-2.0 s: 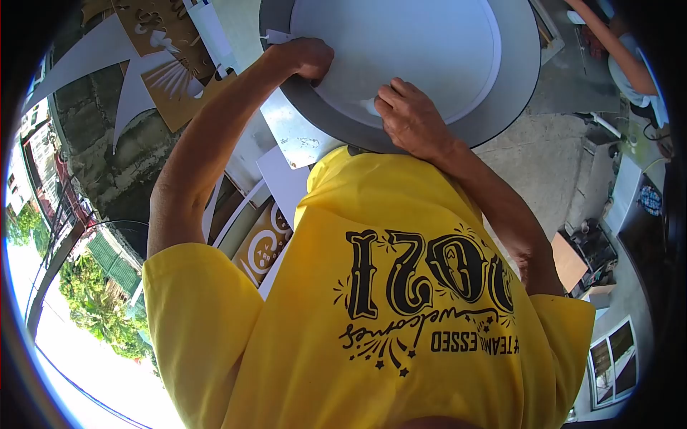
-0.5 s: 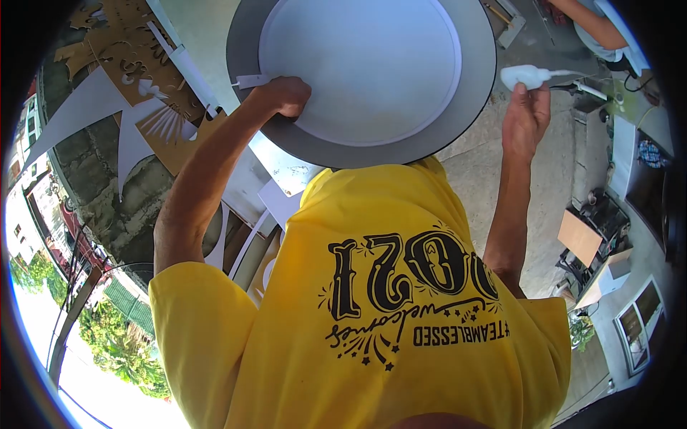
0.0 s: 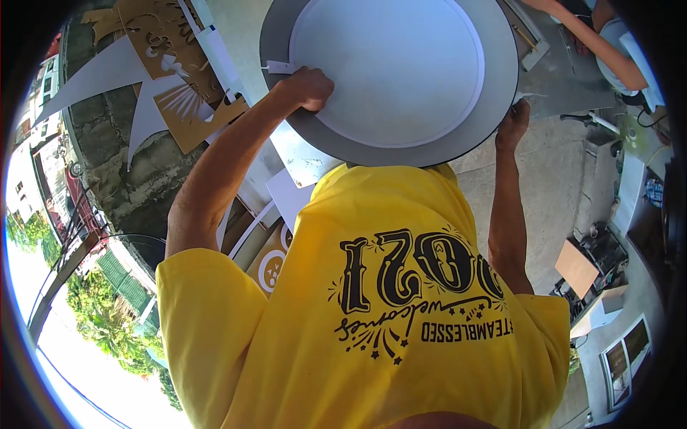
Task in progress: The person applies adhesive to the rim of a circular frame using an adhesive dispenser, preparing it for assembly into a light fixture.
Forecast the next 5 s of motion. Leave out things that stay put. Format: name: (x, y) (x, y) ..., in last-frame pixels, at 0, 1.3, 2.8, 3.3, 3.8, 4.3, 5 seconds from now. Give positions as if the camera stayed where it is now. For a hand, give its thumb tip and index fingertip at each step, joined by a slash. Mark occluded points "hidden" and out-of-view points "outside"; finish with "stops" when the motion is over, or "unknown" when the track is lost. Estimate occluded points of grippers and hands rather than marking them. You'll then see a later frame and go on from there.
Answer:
large circular gray and white frame: (388, 66) (388, 66) (388, 66) (390, 59) (375, 57) (359, 58) (356, 65)
left hand: (316, 97)/(314, 97) (311, 97)/(313, 98) (314, 93)/(324, 94) (316, 116)/(295, 104) (268, 99)/(264, 86) (243, 17)/(251, 2) (354, 122)/(381, 130)
right hand: (505, 100)/(515, 95) (508, 109)/(511, 107) (448, 180)/(442, 180) (541, 69)/(540, 62) (492, 31)/(500, 36) (454, 113)/(451, 127) (493, 106)/(514, 94)

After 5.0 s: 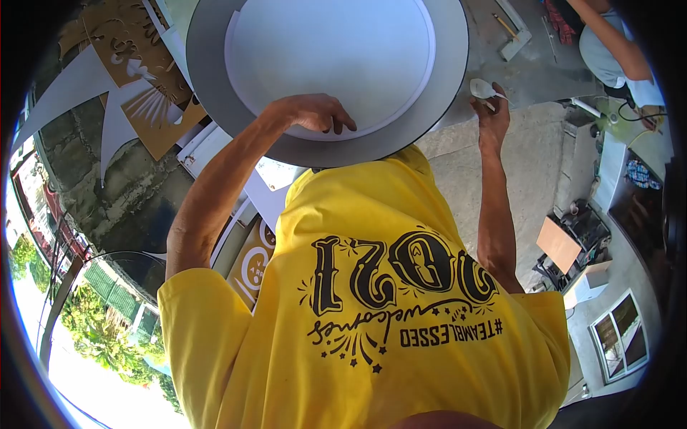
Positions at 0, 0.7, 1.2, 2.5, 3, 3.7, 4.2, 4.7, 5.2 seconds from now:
white glue bottle with long nozzle: (482, 89) (443, 121) (355, 128) (304, 122) (310, 122) (332, 123) (342, 123) (357, 121) (370, 119)
left hand: (323, 123)/(351, 129) (323, 124)/(352, 134) (319, 126)/(339, 131) (346, 109)/(335, 116) (346, 109)/(330, 115) (345, 113)/(332, 126) (351, 109)/(338, 130) (354, 107)/(339, 129) (360, 107)/(339, 129)
right hand: (470, 99)/(492, 86) (454, 128)/(449, 101) (369, 134)/(365, 126) (309, 126)/(312, 122) (320, 123)/(322, 120) (343, 122)/(346, 120) (355, 122)/(358, 121) (373, 119)/(363, 112) (385, 113)/(382, 112)

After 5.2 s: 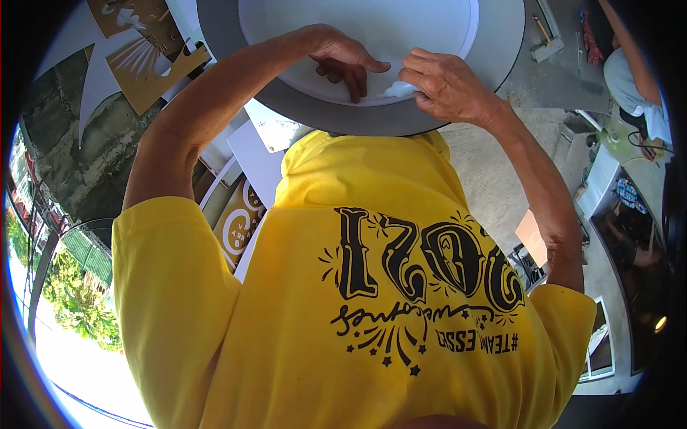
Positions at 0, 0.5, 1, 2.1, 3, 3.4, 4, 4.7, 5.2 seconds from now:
white glue bottle with long nozzle: (401, 89) (418, 80) (426, 73) (445, 73) (463, 67) (507, 57) (500, 79) (505, 83) (505, 83)
left hand: (393, 74)/(359, 93) (394, 76)/(363, 95) (395, 79)/(369, 97) (377, 95)/(373, 98) (373, 99)/(381, 99) (373, 99)/(382, 100) (359, 102)/(379, 103) (363, 97)/(385, 104) (338, 94)/(346, 97)
right hand: (422, 87)/(421, 86) (439, 77)/(427, 70) (447, 66)/(436, 64) (466, 64)/(455, 63) (488, 61)/(468, 53) (524, 72)/(515, 48) (488, 81)/(499, 77) (414, 93)/(407, 95) (407, 98)/(409, 102)

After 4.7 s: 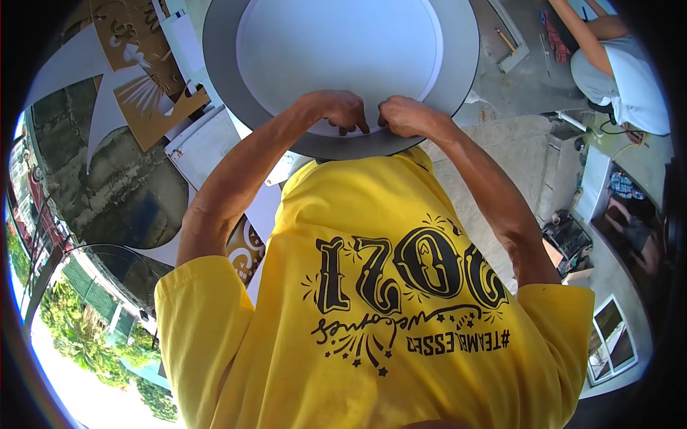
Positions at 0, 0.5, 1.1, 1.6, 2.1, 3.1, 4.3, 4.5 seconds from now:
left hand: (348, 127)/(369, 133) (325, 127)/(333, 130) (285, 115)/(278, 112) (270, 100)/(266, 100) (258, 88)/(253, 88) (277, 104)/(270, 108) (276, 113)/(275, 117) (289, 118)/(284, 121)
right hand: (393, 120)/(387, 123) (387, 125)/(389, 129) (373, 127)/(371, 133) (350, 131)/(345, 136) (346, 134)/(336, 140) (349, 134)/(341, 141) (339, 136)/(329, 142) (328, 134)/(320, 141)

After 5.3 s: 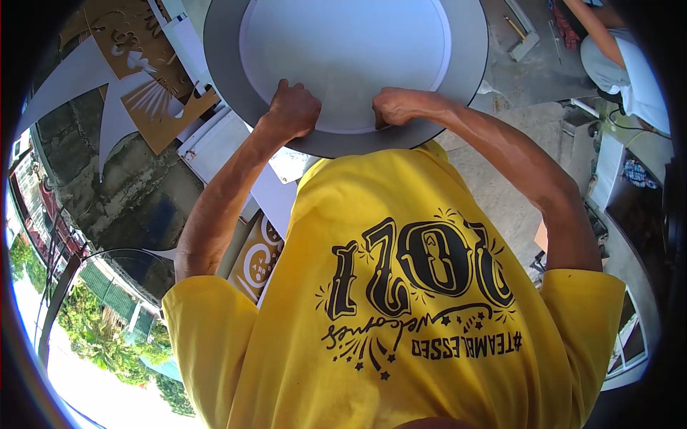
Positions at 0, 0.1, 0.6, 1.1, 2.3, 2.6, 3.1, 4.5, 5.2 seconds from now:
white glue bottle with long nozzle: (485, 88) (485, 88) hidden hidden (478, 94) (512, 79) (464, 68) (418, 93) (417, 90)
left hand: (302, 114)/(301, 119) (301, 115)/(300, 120) (274, 104)/(245, 75) (286, 128)/(273, 121) (392, 108)/(412, 99) (396, 111)/(419, 100) (385, 108)/(419, 102) (399, 104)/(412, 99) (400, 102)/(404, 101)
right hand: (388, 118)/(386, 123) (397, 114)/(397, 120) (399, 111)/(401, 114) (397, 113)/(388, 124) (474, 96)/(480, 73) (501, 86)/(501, 68) (479, 67)/(470, 59) (432, 91)/(432, 90) (432, 85)/(430, 86)

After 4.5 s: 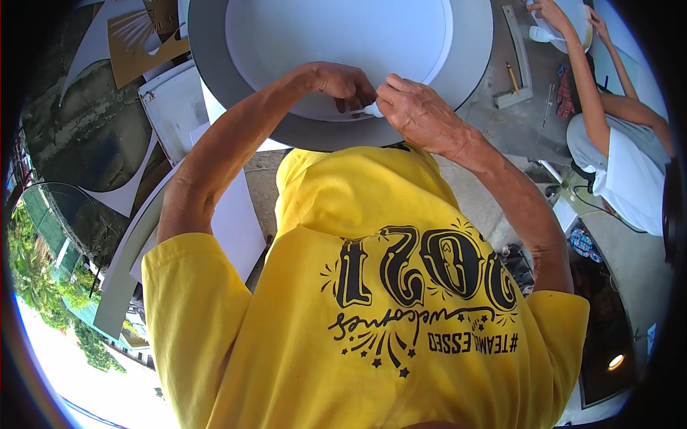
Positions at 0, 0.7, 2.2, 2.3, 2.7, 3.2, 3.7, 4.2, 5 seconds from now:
white glue bottle with long nozzle: (375, 109) (376, 106) (408, 86) (410, 83) (416, 79) (426, 74) (436, 69) (442, 59) (494, 110)
left hand: (357, 111)/(373, 109) (359, 109)/(364, 109) (354, 102)/(378, 100) (353, 102)/(378, 99) (356, 103)/(380, 99) stops
right hand: (394, 110)/(395, 109) (397, 103)/(394, 104) (429, 77)/(422, 77) (431, 75)/(424, 76) (430, 67)/(433, 72) (445, 67)/(434, 64) (453, 62)/(444, 59) (451, 48)/(449, 50) (487, 116)/(492, 100)

